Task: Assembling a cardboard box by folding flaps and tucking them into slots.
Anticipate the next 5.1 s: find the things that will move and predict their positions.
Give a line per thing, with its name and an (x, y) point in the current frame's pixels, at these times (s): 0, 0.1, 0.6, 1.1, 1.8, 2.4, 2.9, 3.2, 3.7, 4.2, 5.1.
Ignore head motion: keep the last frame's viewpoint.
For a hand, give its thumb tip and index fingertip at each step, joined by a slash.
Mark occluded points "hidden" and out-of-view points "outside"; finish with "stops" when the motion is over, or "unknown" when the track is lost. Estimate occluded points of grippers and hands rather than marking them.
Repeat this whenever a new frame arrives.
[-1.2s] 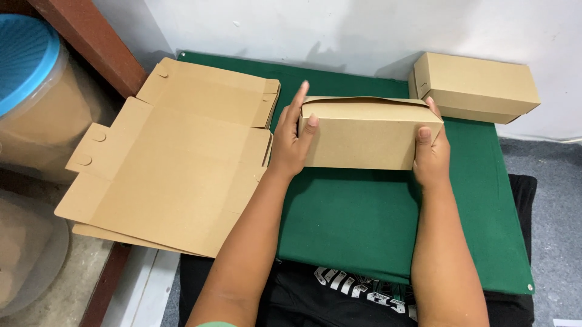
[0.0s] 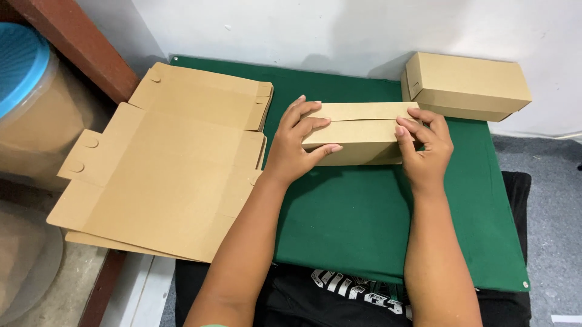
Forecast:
folded brown cardboard box: (360, 133) (357, 131) (357, 113) (360, 105) (375, 112) (351, 104) (376, 71) (453, 33) (436, 39) (452, 41) (465, 41)
folded brown cardboard box: (467, 86) (467, 86) (467, 86) (467, 86) (485, 72) (486, 40) outside stops
left hand: (340, 148)/(330, 124) (341, 144)/(329, 121) (338, 136)/(321, 104) (314, 106)/(291, 79) (331, 130)/(308, 85) (309, 123)/(283, 81) (334, 100)/(298, 43) (392, 69)/(362, 32) (379, 67)/(362, 43) (396, 62)/(383, 30) (398, 74)/(376, 57)
right hand: (396, 127)/(398, 120) (396, 124)/(402, 116) (405, 117)/(425, 94) (414, 113)/(424, 95) (438, 105)/(451, 78) (423, 90)/(439, 63) (454, 78)/(443, 91) (560, 54)/(564, 43) (466, 94)/(489, 73) (488, 97)/(514, 72) (476, 110)/(512, 95)

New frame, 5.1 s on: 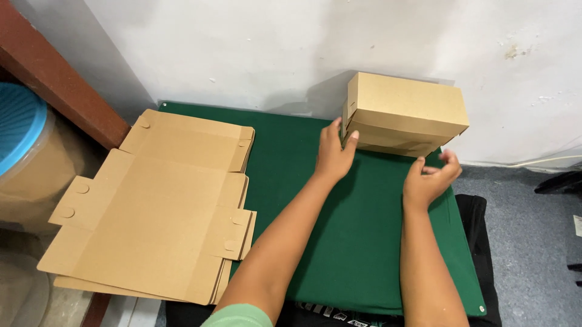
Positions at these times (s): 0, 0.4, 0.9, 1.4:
left hand: (354, 135)/(338, 119) (367, 154)/(360, 131) (331, 165)/(323, 142) (350, 167)/(340, 142)
right hand: (423, 159)/(447, 149) (402, 156)/(417, 133) (381, 168)/(382, 154) (368, 156)/(364, 138)

